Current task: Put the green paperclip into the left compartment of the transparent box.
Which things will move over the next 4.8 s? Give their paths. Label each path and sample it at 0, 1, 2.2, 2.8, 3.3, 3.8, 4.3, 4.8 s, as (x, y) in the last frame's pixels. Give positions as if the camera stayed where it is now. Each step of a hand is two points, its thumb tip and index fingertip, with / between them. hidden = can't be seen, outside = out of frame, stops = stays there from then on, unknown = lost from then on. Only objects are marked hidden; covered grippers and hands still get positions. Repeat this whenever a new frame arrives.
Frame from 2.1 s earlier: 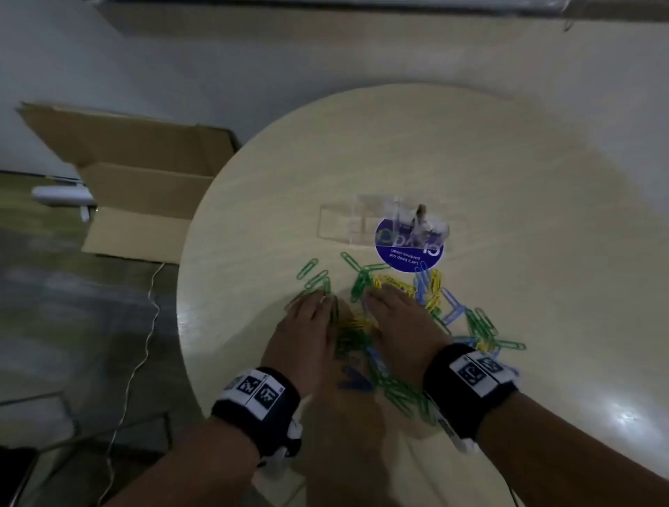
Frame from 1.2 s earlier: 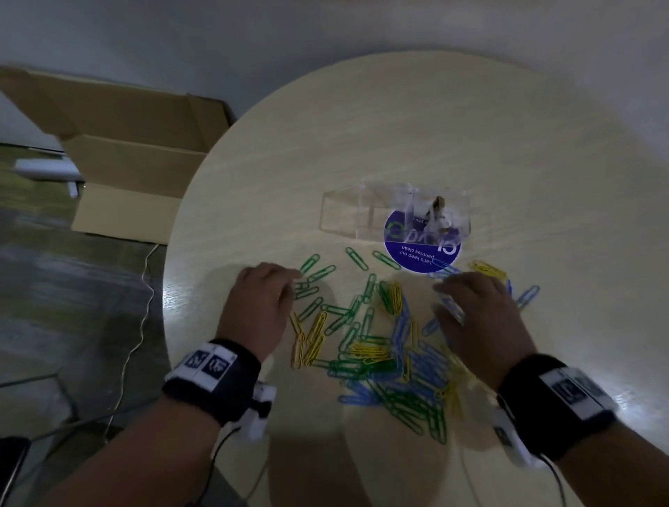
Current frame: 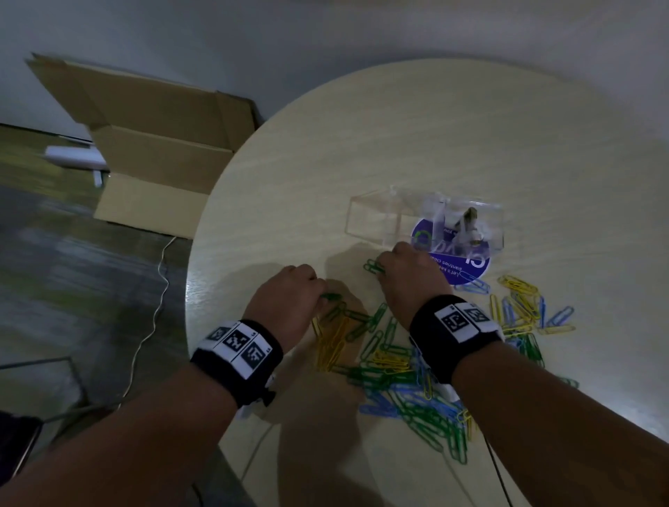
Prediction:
green paperclip: hidden hidden (309, 290) (312, 284) (331, 309) hidden hidden hidden
green paperclip: hidden hidden hidden (416, 310) (390, 312) (398, 304) (374, 291) (405, 299)
pile of mixed colored paperclips: (408, 371) (408, 371) (410, 377) (416, 386) stops
left hand: (322, 300)/(320, 295) (397, 206)/(396, 196) (371, 346)/(389, 319) (308, 292)/(309, 279) (329, 313)/(329, 304) (340, 319)/(348, 310) (338, 329)/(342, 319) (332, 341)/(332, 334)
right hand: (387, 277)/(385, 271) (436, 216)/(439, 211) (415, 365)/(407, 341) (430, 326)/(435, 303) (389, 326)/(401, 319) (403, 317)/(411, 304) (384, 297)/(383, 290) (410, 310)/(412, 298)

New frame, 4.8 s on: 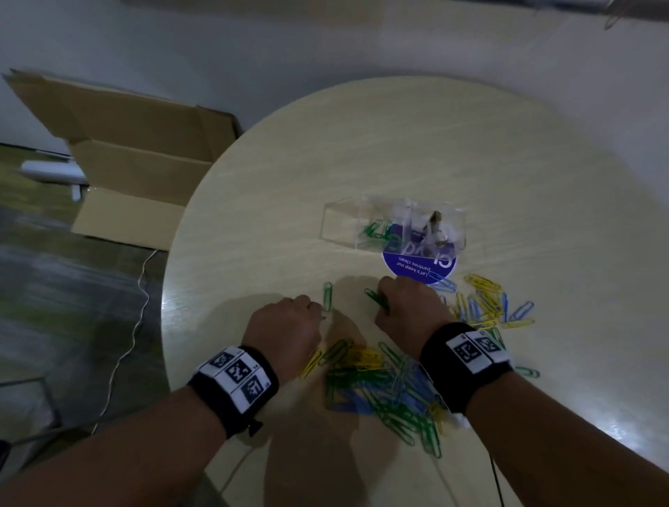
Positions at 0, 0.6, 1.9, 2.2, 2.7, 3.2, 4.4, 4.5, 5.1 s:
green paperclip: (376, 299) (403, 206) hidden hidden hidden hidden hidden hidden hidden
pile of mixed colored paperclips: (387, 382) (387, 382) (397, 378) (402, 390) stops
left hand: (307, 342)/(306, 335) (365, 215)/(359, 205) (316, 443)/(331, 416) (325, 379)/(325, 371) (313, 374)/(320, 366) (307, 385)/(311, 381) (311, 350)/(316, 342) (320, 315)/(323, 306) (326, 246)/(327, 245)
right hand: (380, 309)/(382, 298) (399, 220)/(405, 214) (365, 396)/(369, 349) (377, 363)/(386, 346) (398, 362)/(392, 350) (362, 363)/(360, 353) (380, 346)/(372, 338) (398, 316)/(394, 307) (397, 266)/(390, 258)

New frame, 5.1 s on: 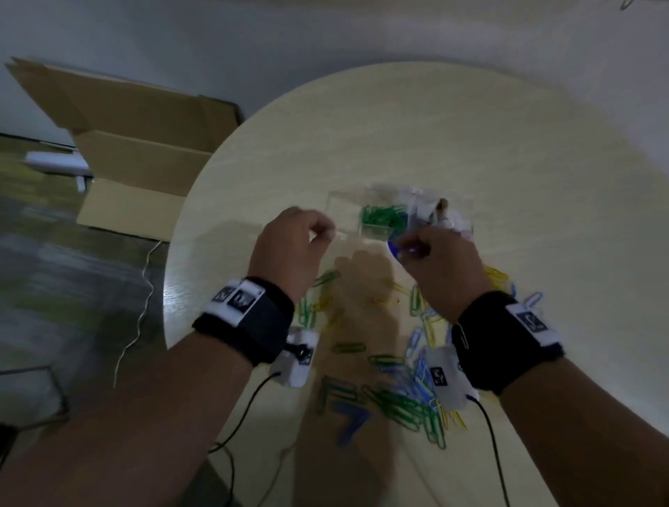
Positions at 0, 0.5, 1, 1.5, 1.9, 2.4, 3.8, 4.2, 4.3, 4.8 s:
green paperclip: (326, 278) (319, 281) (366, 309) hidden hidden hidden hidden hidden hidden hidden
pile of mixed colored paperclips: (408, 371) (408, 371) (408, 371) (408, 371) (408, 371) (408, 371) (408, 371) (408, 371) (408, 371) (447, 362)
left hand: (331, 232)/(332, 231) (280, 321)/(291, 314) (293, 303)/(294, 307) (308, 307)/(307, 299) (294, 320)/(295, 314) (311, 395)/(311, 383) (384, 204)/(372, 201) (364, 252)/(374, 249) (376, 309)/(395, 302) (361, 349)/(383, 326)
right hand: (404, 253)/(396, 245) (334, 278)/(322, 275) (375, 316)/(379, 318) (386, 349)/(375, 343) (351, 352)/(342, 340) (400, 332)/(401, 323) (408, 202)/(411, 197) (467, 242)/(455, 234) (478, 307)/(466, 296) (405, 439)/(406, 373)

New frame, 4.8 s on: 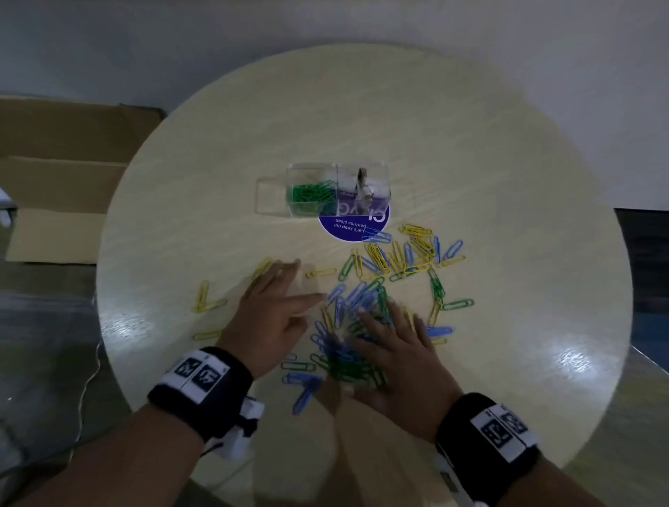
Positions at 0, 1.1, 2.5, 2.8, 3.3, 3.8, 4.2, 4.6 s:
pile of mixed colored paperclips: (366, 308) (366, 321) (356, 336) stops
left hand: (303, 320)/(321, 295) (341, 334)/(345, 313) (333, 283)/(331, 281) (326, 287)/(326, 285) (335, 310)/(333, 309) (326, 298)/(323, 299) (320, 289)/(322, 280) (372, 310)/(371, 304)
right hand: (347, 389)/(344, 332) (404, 309)/(403, 274) (408, 266)/(402, 245) (405, 278)/(397, 253) (406, 297)/(395, 295) (408, 302)/(396, 284) (401, 291)/(398, 288) (418, 281)/(411, 277)

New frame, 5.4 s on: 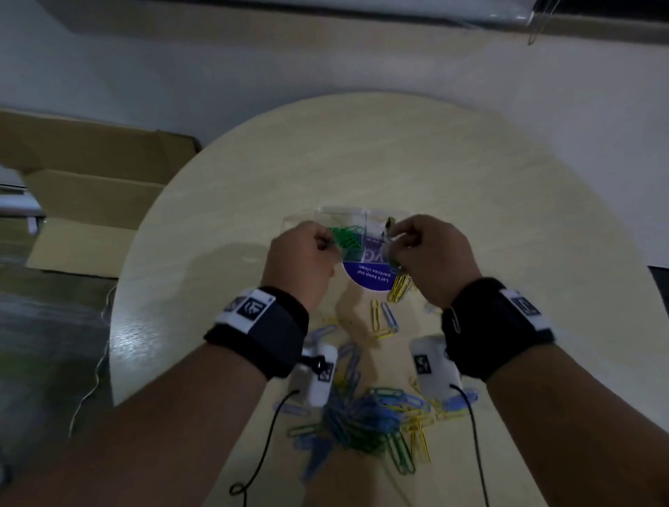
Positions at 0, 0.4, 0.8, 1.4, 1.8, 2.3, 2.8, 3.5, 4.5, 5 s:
pile of mixed colored paperclips: (366, 408) (366, 408) (360, 401) (356, 390) (352, 347) stops
left hand: (334, 246)/(335, 242) (314, 233)/(316, 226) (323, 459)/(343, 423) (305, 466)/(321, 437) (291, 374)/(294, 370) (287, 384)/(292, 383) (324, 382)/(328, 381) (286, 443)/(287, 442) (345, 454)/(340, 454) (333, 503)/(335, 500)
right hand: (395, 249)/(390, 242) (378, 224)/(376, 232) outside/(383, 439) outside/(368, 431) (403, 376)/(394, 361) (395, 359)/(394, 358) (400, 439)/(395, 425) (385, 423)/(382, 416) (418, 467)/(413, 449) (397, 482)/(399, 473)

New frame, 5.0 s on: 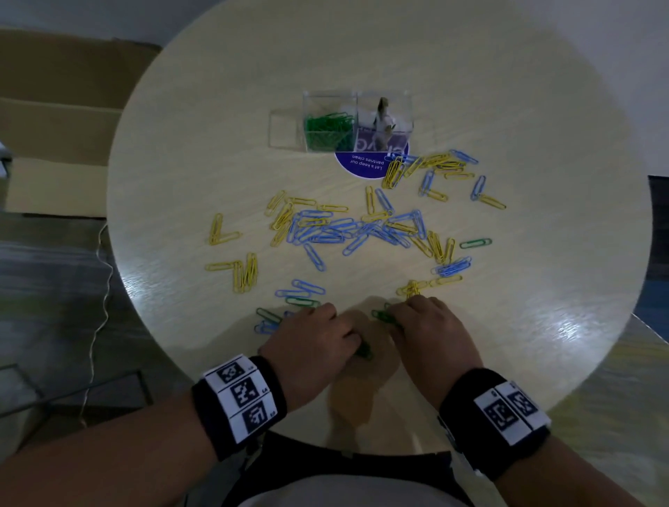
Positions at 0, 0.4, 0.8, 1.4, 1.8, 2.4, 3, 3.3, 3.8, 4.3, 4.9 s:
green paperclip: hidden hidden (309, 343) (309, 343) (309, 343) (309, 343) (309, 343) (309, 343) (309, 343) (333, 352) (331, 341)
green paperclip: hidden hidden hidden hidden hidden (266, 312) (276, 309) (287, 304) (316, 341) (328, 338) hidden
green paperclip: hidden hidden hidden hidden hidden (317, 263) (336, 272) (350, 290) hidden hidden hidden
left hand: (340, 352)/(341, 350) (307, 353)/(318, 339) (331, 281)/(321, 272) (299, 88)/(304, 111) (273, 266)/(284, 261) (238, 312)/(252, 297) (260, 312)/(262, 310) (276, 327)/(268, 321) (305, 365)/(306, 359) (318, 360)/(319, 349) (322, 359)/(313, 357)
right hand: (395, 334)/(397, 328) (389, 338)/(389, 325) (381, 284)/(388, 281) (347, 90)/(355, 116) (363, 274)/(342, 261) (343, 285)/(338, 266) (349, 287)/(346, 284) (360, 300)/(356, 294) (412, 303)/(407, 295) (485, 254)/(479, 246) (478, 248)/(471, 245)

